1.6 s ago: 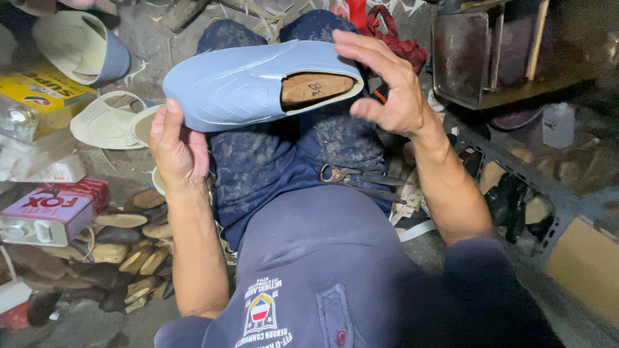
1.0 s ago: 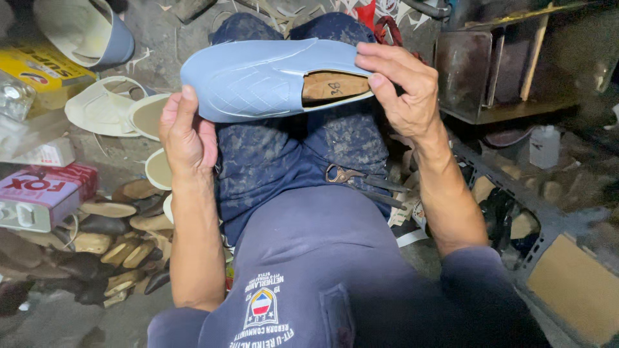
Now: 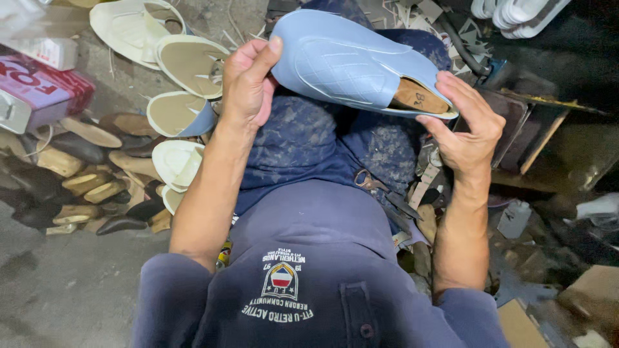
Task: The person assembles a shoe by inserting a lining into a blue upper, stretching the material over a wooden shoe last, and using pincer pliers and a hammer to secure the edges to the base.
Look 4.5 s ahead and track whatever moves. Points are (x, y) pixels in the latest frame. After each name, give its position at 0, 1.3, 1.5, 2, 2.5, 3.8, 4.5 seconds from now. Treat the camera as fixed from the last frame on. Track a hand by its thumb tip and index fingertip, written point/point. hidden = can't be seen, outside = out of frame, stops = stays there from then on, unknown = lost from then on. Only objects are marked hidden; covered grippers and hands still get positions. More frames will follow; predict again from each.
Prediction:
light blue shoe upper on wooden last: (358, 66) (433, 160) (437, 166) (410, 149) (307, 143) (358, 166) (362, 167)
metal pincer pliers: (382, 196) hidden hidden hidden hidden (413, 233) (417, 250)
left hand: (276, 43)/(275, 56) (443, 168)/(466, 95) (442, 171)/(461, 145) (418, 177)/(423, 120) (332, 218)/(186, 41) (365, 199)/(391, 158) (376, 193)/(411, 179)
right hand: (418, 114)/(439, 85) (447, 148)/(456, 102) (447, 153)/(457, 112) (460, 213)/(478, 100) (391, 193)/(397, 122) (396, 252)/(381, 217) (412, 276)/(394, 257)

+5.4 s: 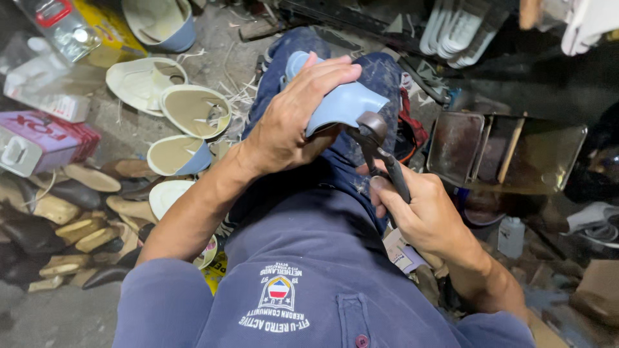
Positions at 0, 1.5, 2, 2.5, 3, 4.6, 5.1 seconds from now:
light blue shoe upper on wooden last: (339, 102) (326, 86) (307, 67) (316, 68) (302, 50) (316, 129) (320, 128)
metal pincer pliers: (379, 150) (369, 133) (351, 123) (366, 141) (349, 109) hidden hidden
wooden-handled hammer: (530, 14) (530, 14) (530, 14) (530, 14) (530, 14) (530, 14) (482, 42)
left hand: (344, 129)/(353, 75) (325, 115)/(338, 54) (310, 88)/(314, 26) (314, 99)/(327, 43) (305, 64)/(307, 6) (337, 189)/(329, 160) (350, 200)/(345, 183)
right hand: (379, 183)/(360, 172) (367, 158)/(352, 148) (340, 133)/(338, 149) (358, 160)/(352, 157) (339, 119)/(334, 135) (435, 128)/(436, 107) unknown

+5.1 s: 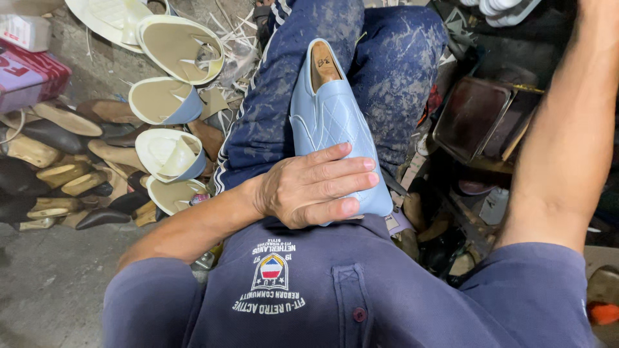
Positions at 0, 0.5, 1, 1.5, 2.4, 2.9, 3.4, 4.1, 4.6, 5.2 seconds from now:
light blue shoe upper on wooden last: (337, 130) (370, 91) (368, 90) (367, 88) (363, 85) (362, 81) (358, 86) (362, 84) (370, 86) (372, 84)
wooden-handled hammer: outside (515, 48) (470, 87) (460, 66) (396, 154) stops
left hand: (362, 215)/(362, 209) (396, 43)/outside (389, 32)/outside (384, 29)/outside (387, 25)/outside (387, 23)/outside (380, 30)/outside (384, 29)/outside (394, 31)/outside (395, 30)/outside

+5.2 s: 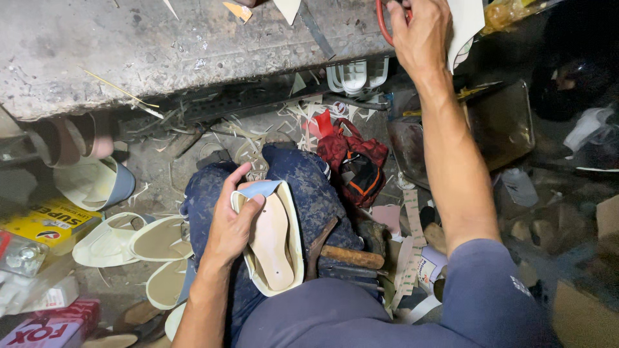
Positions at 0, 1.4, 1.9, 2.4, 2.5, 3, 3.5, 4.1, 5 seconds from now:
wooden-handled hammer: (340, 253) (340, 253) (340, 253) (340, 253) (340, 253) (340, 253) (340, 253) (337, 265) (320, 214)
red-handled scissors: (391, 19) (414, 23) hidden hidden hidden hidden hidden hidden hidden
left hand: (260, 197)/(251, 165) (261, 200)/(249, 168) (260, 203)/(249, 170) (262, 207)/(252, 172) (266, 213)/(255, 173) (266, 220)/(253, 175) (266, 220)/(252, 175) (273, 225)/(258, 174) (276, 223)/(260, 172)
right hand: (397, 3)/(404, 5) (321, 111)/(310, 108) (311, 192)/(310, 188) (314, 201)/(313, 201) (307, 204)/(308, 203) (275, 198)/(278, 200) (275, 197)/(283, 196) (344, 270)/(349, 259) (314, 218)/(321, 191)

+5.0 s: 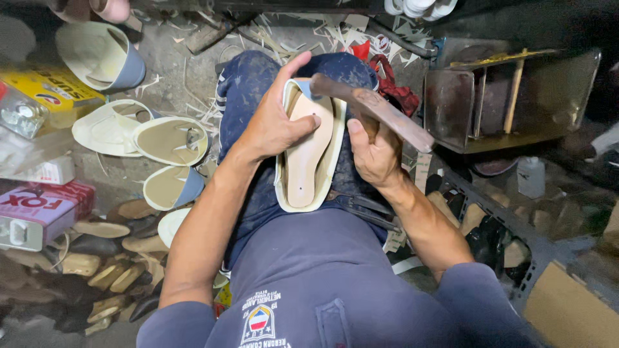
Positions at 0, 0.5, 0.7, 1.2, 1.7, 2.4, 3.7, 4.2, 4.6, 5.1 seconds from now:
light blue shoe upper on wooden last: (309, 143) (282, 145) (273, 128) (276, 132) (286, 183) (292, 117) (297, 103) (305, 99) (308, 95) (306, 112)
metal pincer pliers: (360, 207) (360, 207) (360, 207) (350, 203) (377, 181) (355, 160) (342, 118) (350, 112) (349, 109) (356, 144)
wooden-handled hammer: (372, 111) (435, 9) outside outside stops
left hand: (313, 120)/(310, 55) (281, 150)/(278, 119) (211, 152)/(287, 88) (250, 153)/(297, 98) (263, 214)/(312, 155) (315, 140)/(302, 96) (316, 111)/(320, 64) (321, 103)/(328, 57) (323, 98)/(331, 54) (342, 125)/(330, 81)
right hand: (355, 124)/(368, 97) outside outside (358, 205)/(364, 193) (367, 196)/(360, 181) (356, 178)/(351, 154) (348, 137)/(341, 132) (356, 137)/(349, 135) (351, 126)/(348, 116) (357, 153)/(356, 145)

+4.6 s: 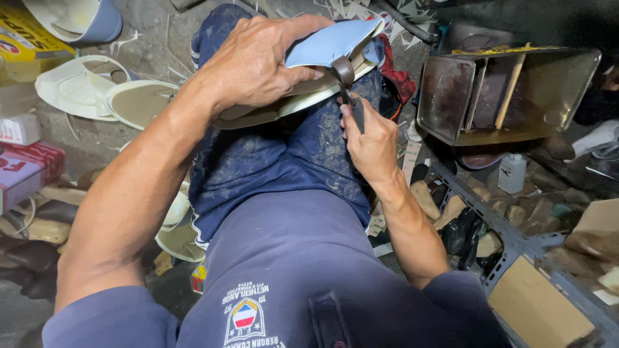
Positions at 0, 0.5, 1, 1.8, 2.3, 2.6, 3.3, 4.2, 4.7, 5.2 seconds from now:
light blue shoe upper on wooden last: (305, 70) (301, 88) (300, 92) (291, 93) (284, 84) (292, 112) (292, 113) (287, 75) stops
metal pincer pliers: (348, 89) (351, 136) (352, 154) (349, 109) (397, 142) (380, 157) (273, 193) (257, 128) stops
left hand: (321, 74)/(334, 25) (339, 106)/(329, 56) (330, 83)/(316, 75) (320, 90)/(328, 67) (354, 97)/(356, 65) (297, 130)/(288, 75) (265, 149)/(252, 126) (247, 106)/(236, 71) (246, 101)/(242, 66) (247, 99)/(245, 63)
right hand: (348, 108)/(345, 97) (350, 137)/(350, 129) (353, 155)/(368, 107) (351, 123)/(355, 90) (387, 129)/(390, 109) (375, 143)/(383, 123) (307, 193)/(304, 166) (312, 141)/(304, 128) (312, 134)/(304, 122) (313, 135)/(301, 121)

